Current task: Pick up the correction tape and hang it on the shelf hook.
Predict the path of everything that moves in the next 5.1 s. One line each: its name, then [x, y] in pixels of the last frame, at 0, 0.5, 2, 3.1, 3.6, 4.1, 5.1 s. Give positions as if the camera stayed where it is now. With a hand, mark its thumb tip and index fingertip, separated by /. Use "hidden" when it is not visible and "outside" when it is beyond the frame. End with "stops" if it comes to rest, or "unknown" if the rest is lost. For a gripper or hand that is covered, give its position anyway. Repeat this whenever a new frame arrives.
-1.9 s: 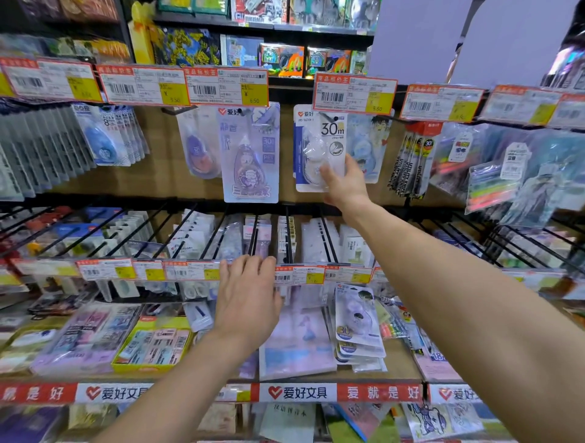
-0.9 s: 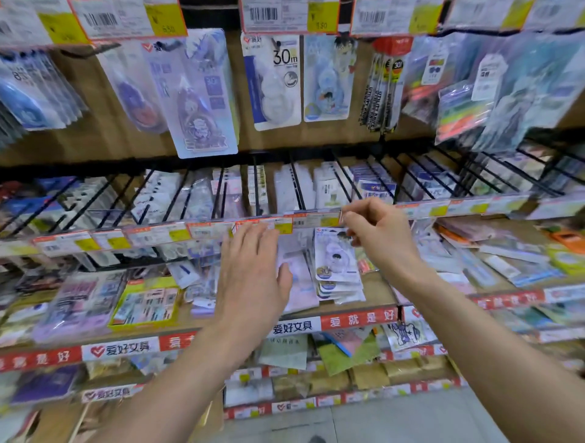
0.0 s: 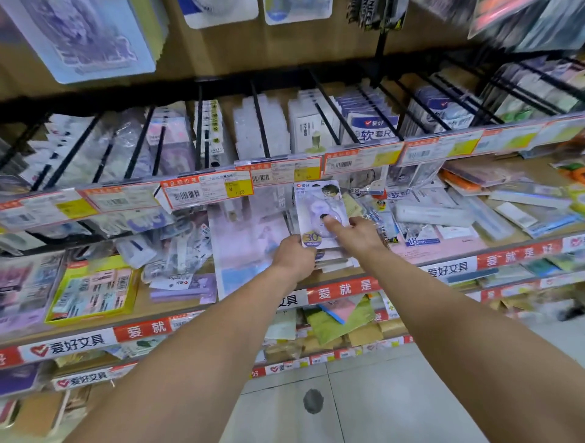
purple cartoon correction tape pack: [321, 214] [334, 219] [416, 255] outside outside outside outside
purple cartoon correction tape pack: hidden [310, 234] [302, 275] [203, 175] [212, 174] [208, 159] [282, 42]
left hand: [314, 250]/[314, 248] [308, 256]/[309, 258] [266, 314]/[267, 301] [205, 231]/[198, 224] [212, 225]/[206, 216] [210, 217]/[204, 204] [248, 151]/[241, 139]
right hand: [326, 213]/[342, 228] [339, 222]/[352, 234] [423, 295]/[411, 258] outside outside outside [298, 121]/[318, 55]

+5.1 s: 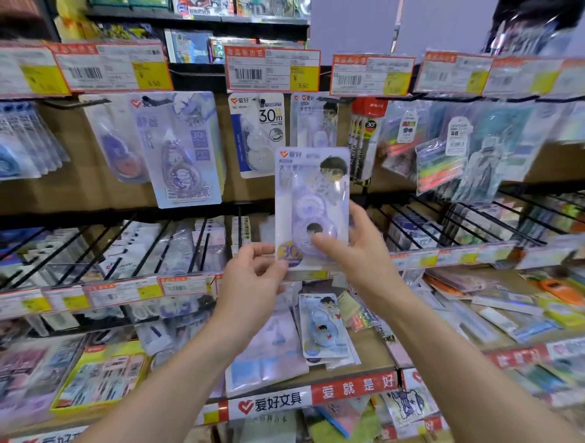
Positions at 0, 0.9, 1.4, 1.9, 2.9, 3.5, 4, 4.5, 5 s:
purple cartoon correction tape pack: [312, 208] [345, 161] [349, 158] [350, 157] [321, 139] [308, 146] stops
blue cartoon correction tape pack: [323, 325] [323, 325] [323, 325] [323, 325] [323, 325] [323, 325] [322, 323] [325, 322] [340, 335]
left hand: [281, 257]/[277, 250] [257, 298]/[248, 268] [258, 296]/[248, 264] [257, 301]/[246, 269] [257, 299]/[248, 268] [293, 313]/[284, 286] [300, 348]/[295, 350] [304, 350]/[310, 349] [320, 358]/[322, 359]
right hand: [314, 241]/[326, 204] [341, 183]/[384, 130] [349, 176]/[391, 132] [351, 184]/[391, 138] [326, 156]/[353, 126] [364, 290]/[359, 291] [330, 327]/[348, 328] [332, 325]/[338, 325] [341, 341]/[341, 341]

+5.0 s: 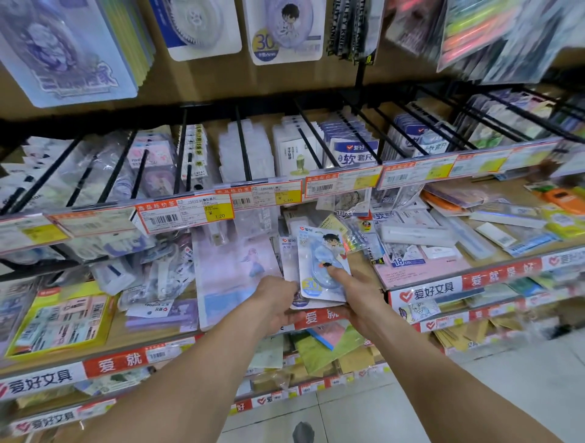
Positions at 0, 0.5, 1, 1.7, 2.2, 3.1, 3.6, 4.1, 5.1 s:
blue cartoon correction tape pack: [324, 263] [340, 320] [350, 282] [345, 61] outside outside outside outside outside
purple cartoon correction tape pack: [292, 266] [290, 327] [268, 300] [223, 211] [197, 191] [213, 185] [213, 184] [227, 164] [342, 8]
left hand: [301, 289]/[303, 291] [282, 356]/[288, 349] [237, 335]/[250, 333] [192, 255]/[205, 246] [167, 233]/[179, 219] [181, 228]/[195, 215] [182, 229]/[197, 217] [194, 210]/[209, 198] [228, 221]/[217, 189]
right hand: [325, 270]/[325, 269] [342, 337]/[342, 319] [362, 296]/[351, 271] [362, 104]/[394, 25] [349, 2]/outside outside [341, 15]/outside outside [349, 52]/outside

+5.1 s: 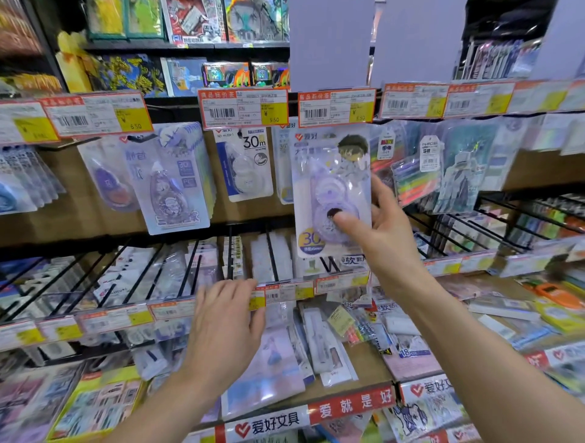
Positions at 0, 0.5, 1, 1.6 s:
purple cartoon correction tape pack: [332, 194] [327, 182] [316, 173] [306, 164]
right hand: [336, 215]/[361, 173] [330, 198]/[362, 150] [318, 189]/[344, 153] [311, 184]/[343, 166]

